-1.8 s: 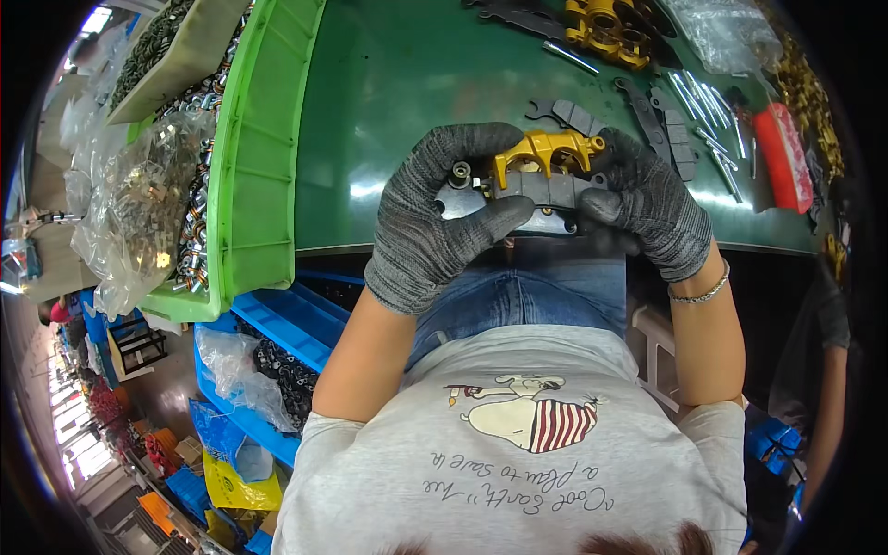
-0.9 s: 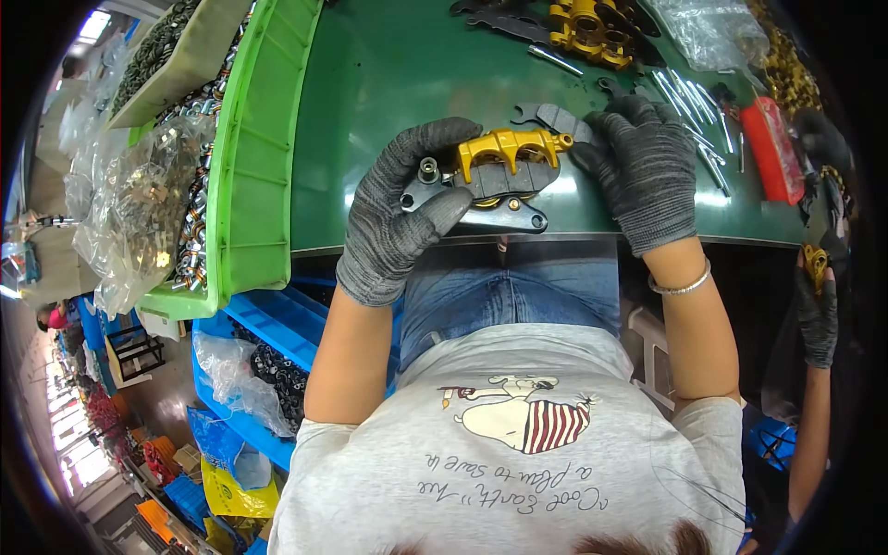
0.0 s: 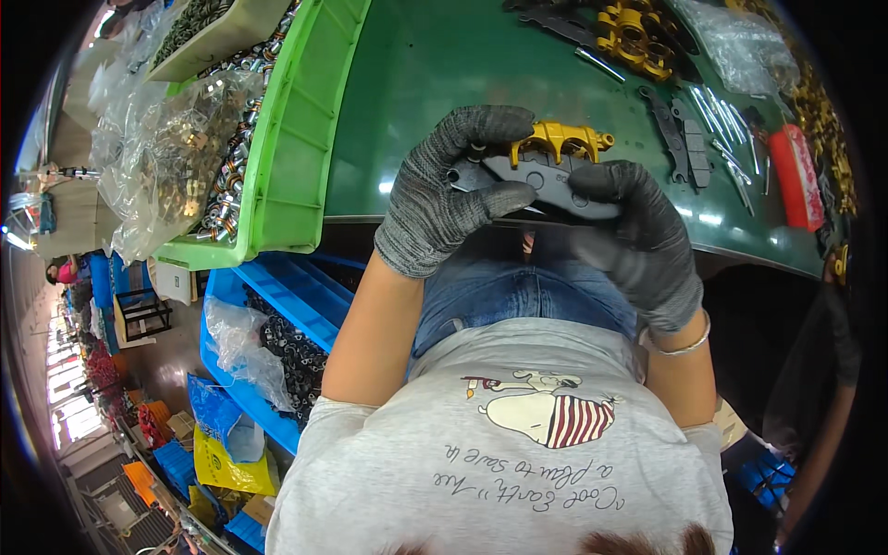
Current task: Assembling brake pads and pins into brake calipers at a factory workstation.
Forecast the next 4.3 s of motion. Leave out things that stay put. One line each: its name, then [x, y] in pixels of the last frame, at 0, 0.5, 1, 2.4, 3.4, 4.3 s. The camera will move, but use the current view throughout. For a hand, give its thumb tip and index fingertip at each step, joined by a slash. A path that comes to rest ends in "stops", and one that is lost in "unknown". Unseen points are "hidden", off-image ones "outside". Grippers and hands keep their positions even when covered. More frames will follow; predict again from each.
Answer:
gold brake caliper with black bracket: [558, 142] [560, 142] [562, 143] [564, 133] [535, 137] [540, 140]
long dark brake pad with hooked end: [548, 186] [557, 192] [554, 186] [564, 158] [543, 160] hidden
right hand: [570, 227]/[584, 186] [602, 195]/[601, 180] [620, 206]/[609, 197] [608, 82]/[608, 56] [595, 106]/[571, 81] [592, 135]/[560, 107]

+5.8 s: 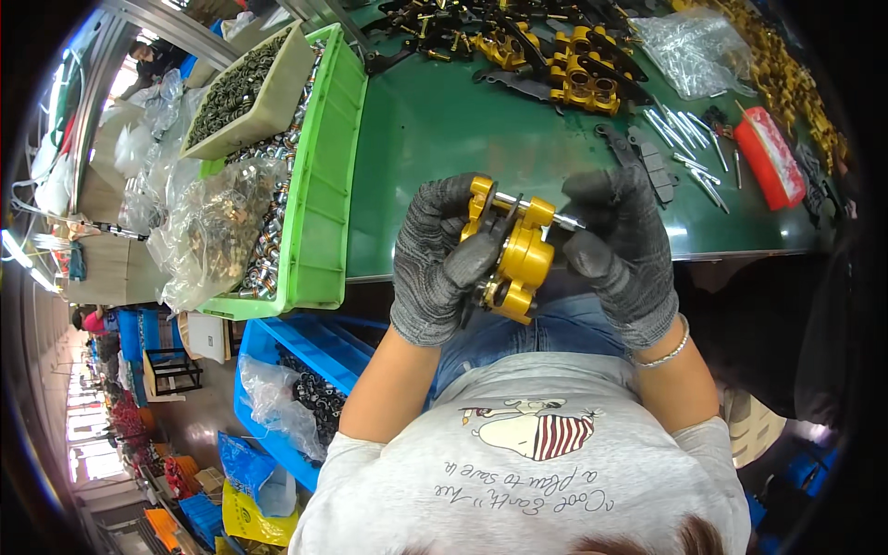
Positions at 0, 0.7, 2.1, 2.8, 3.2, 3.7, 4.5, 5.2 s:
gold brake caliper with black bracket: [519, 253] [546, 175] hidden hidden hidden hidden hidden hidden
gold brake caliper with black bracket: [586, 89] [586, 89] [567, 73] [496, 183] [507, 184] [512, 183] [501, 184] [502, 184]
long dark brake pad with hooked end: [488, 229] [514, 148] hidden hidden hidden hidden hidden hidden
short grey grooved brake pad: [656, 166] [656, 166] [656, 166] [661, 148] [533, 200] [519, 210] [498, 204] [496, 205]
silver steel pin: [541, 212] [542, 128] hidden hidden hidden hidden hidden hidden
left hand: [496, 244]/[472, 187] [545, 185]/[525, 131] [570, 137]/[549, 108] [500, 215]/[469, 172] [510, 247]/[476, 176] [505, 230]/[478, 177] [475, 225]/[459, 174] [487, 240]/[463, 175]
right hand: [575, 218]/[577, 202] [593, 169]/[576, 136] [583, 70]/[589, 50] [654, 142]/[656, 114] [550, 182]/[568, 149] [553, 204]/[562, 193] [610, 148]/[614, 111] [621, 188]/[614, 157]

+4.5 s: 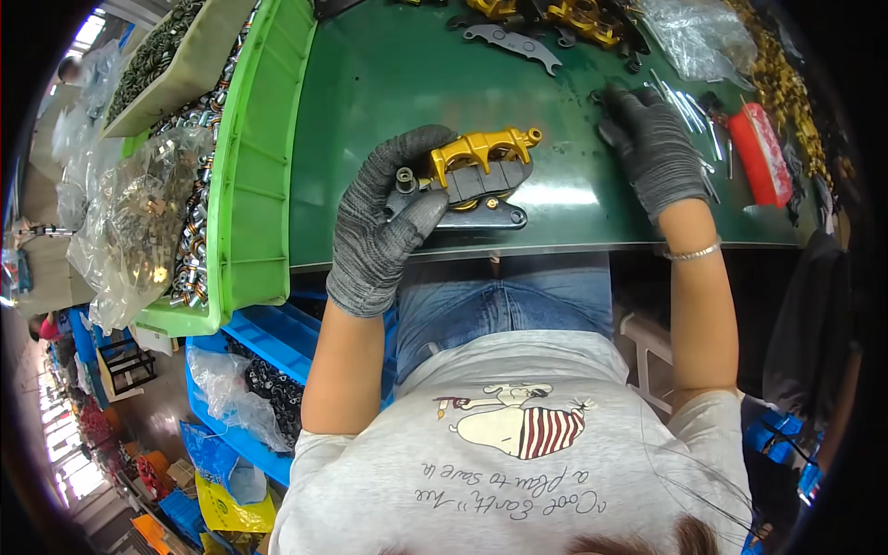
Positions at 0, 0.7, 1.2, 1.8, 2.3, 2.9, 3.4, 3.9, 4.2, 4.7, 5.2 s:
gold brake caliper with black bracket: [481, 151] [483, 153] [485, 150] [488, 153] [490, 152] [491, 147] [499, 142] [498, 156] [483, 139] [492, 185] [520, 221]
long dark brake pad with hooked end: hidden hidden [633, 201] [482, 201] [465, 199] [478, 192] [497, 176] [498, 178] [512, 157] [451, 143] [483, 173]
silver steel pin: hidden hidden hidden hidden hidden hidden hidden hidden hidden [656, 141] [605, 184]
left hand: [452, 203]/[431, 138] [466, 221]/[436, 139] [471, 227]/[436, 138] [480, 244]/[446, 147] [479, 229]/[457, 162] [477, 218]/[446, 154] [512, 205]/[491, 114] [514, 200]/[494, 134] [507, 182]/[492, 113] [463, 181]/[440, 105] [477, 208]/[465, 128]
right hand: [602, 118]/[611, 80] [613, 165]/[609, 131] [610, 177]/[598, 136] [536, 181]/[539, 155] [521, 180]/[529, 155] [530, 168]/[528, 198] [534, 158]/[521, 173] [665, 144]/[674, 136] [683, 137]/[685, 120] [664, 159]/[687, 102] [588, 206]/[618, 161]

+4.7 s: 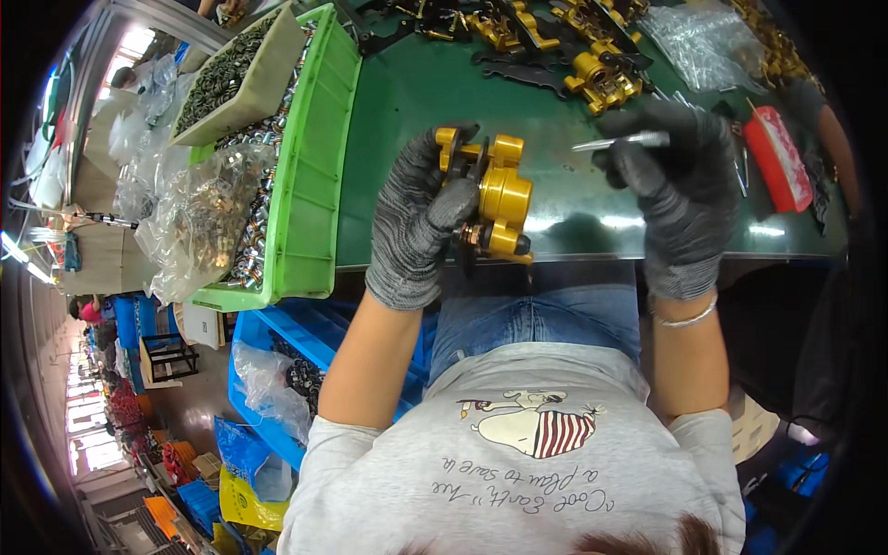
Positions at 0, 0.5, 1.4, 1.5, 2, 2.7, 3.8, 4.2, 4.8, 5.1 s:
gold brake caliper with black bracket: [497, 194] [519, 223] [501, 242] [501, 245] [498, 259] [493, 195] hidden hidden hidden hidden
gold brake caliper with black bracket: [605, 83] [605, 83] [605, 83] [605, 83] [605, 83] [605, 83] [605, 83] [561, 53] [503, 175] [493, 177]
long dark brake pad with hooked end: [457, 160] [480, 181] [467, 198] [465, 201] [467, 203] [462, 159] hidden hidden hidden hidden
short grey grooved brake pad: [657, 146] [657, 146] [657, 146] [657, 146] [657, 146] [657, 146] [657, 146] [657, 146] [659, 158] [574, 201]
silver steel pin: [620, 142] [581, 184] [509, 196] [497, 196] [516, 223] [487, 156] hidden hidden hidden hidden
left hand: [470, 190]/[455, 131] [480, 211]/[474, 148] [466, 233]/[470, 162] [459, 236]/[473, 161] [453, 229]/[475, 166] [456, 160]/[475, 144] [486, 113]/[478, 80] [540, 123]/[527, 90] [483, 196]/[475, 144] [473, 229]/[454, 149]
right hand: [628, 156]/[646, 102] [566, 203]/[592, 164] [530, 211]/[555, 218] [523, 218]/[554, 228] [524, 252]/[555, 235] [509, 160]/[515, 191] [605, 12]/outside [569, 74]/[565, 52] [666, 176]/[686, 155] [599, 211]/[598, 203]

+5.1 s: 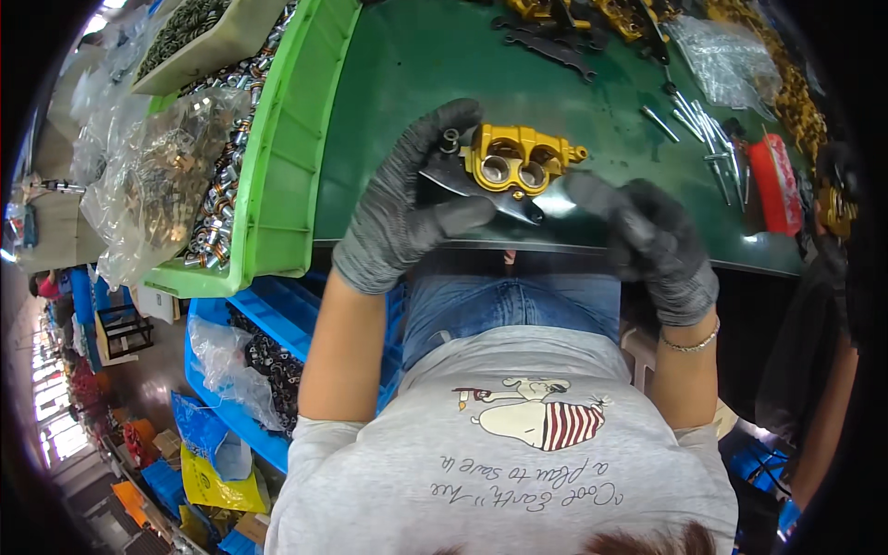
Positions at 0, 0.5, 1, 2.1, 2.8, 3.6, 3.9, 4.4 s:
gold brake caliper with black bracket: [518, 155] [528, 151] [519, 145] [517, 136] stops
short grey grooved brake pad: [597, 194] [521, 183] [516, 169] [514, 164] hidden hidden hidden hidden
long dark brake pad with hooked end: [552, 51] [552, 51] [552, 51] [602, 80] [520, 178] [505, 166] [500, 165] [497, 162]
left hand: [491, 211]/[474, 117] [505, 188]/[480, 127] [491, 169]/[470, 121] [493, 195]/[458, 124] [504, 201]/[461, 131] [490, 181]/[468, 126] [494, 184]/[466, 126] [492, 189]/[469, 123]
right hand: [625, 210]/[616, 199] [557, 183]/[547, 184] [551, 164]/[559, 128] [619, 65]/[621, 28] [575, 172]/[574, 171] [543, 180]/[558, 123] [557, 165]/[561, 156] [570, 146]/[562, 163]

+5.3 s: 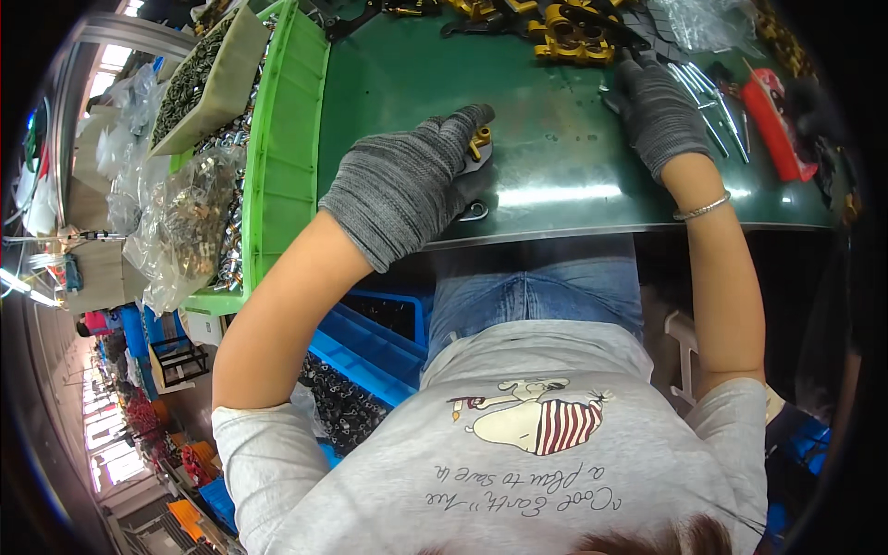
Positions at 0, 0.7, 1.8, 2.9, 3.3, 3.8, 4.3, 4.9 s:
gold brake caliper with black bracket: [476, 144] [465, 181] [481, 235] [491, 265] [497, 249] [489, 257] [486, 190] [477, 237]
long dark brake pad with hooked end: [476, 162] [421, 156] [433, 189] [443, 220] [450, 207] [450, 214] [440, 145] [439, 175]
silver steel pin: hidden [524, 137] [514, 188] [498, 218] [487, 199] [472, 209] [461, 132] [488, 182]
left hand: [483, 180]/[481, 114] [451, 185]/[407, 120] [451, 226]/[428, 141] [459, 246]/[438, 168] [462, 236]/[437, 142] [469, 243]/[473, 175] [472, 156]/[464, 129] [452, 177]/[467, 165]
right hand: [612, 86]/[625, 61] [530, 146]/[532, 121] [511, 240]/[530, 185] [515, 244]/[551, 213] [531, 250]/[535, 245] [500, 236]/[519, 244] [507, 136]/[512, 165] [509, 217]/[555, 191]

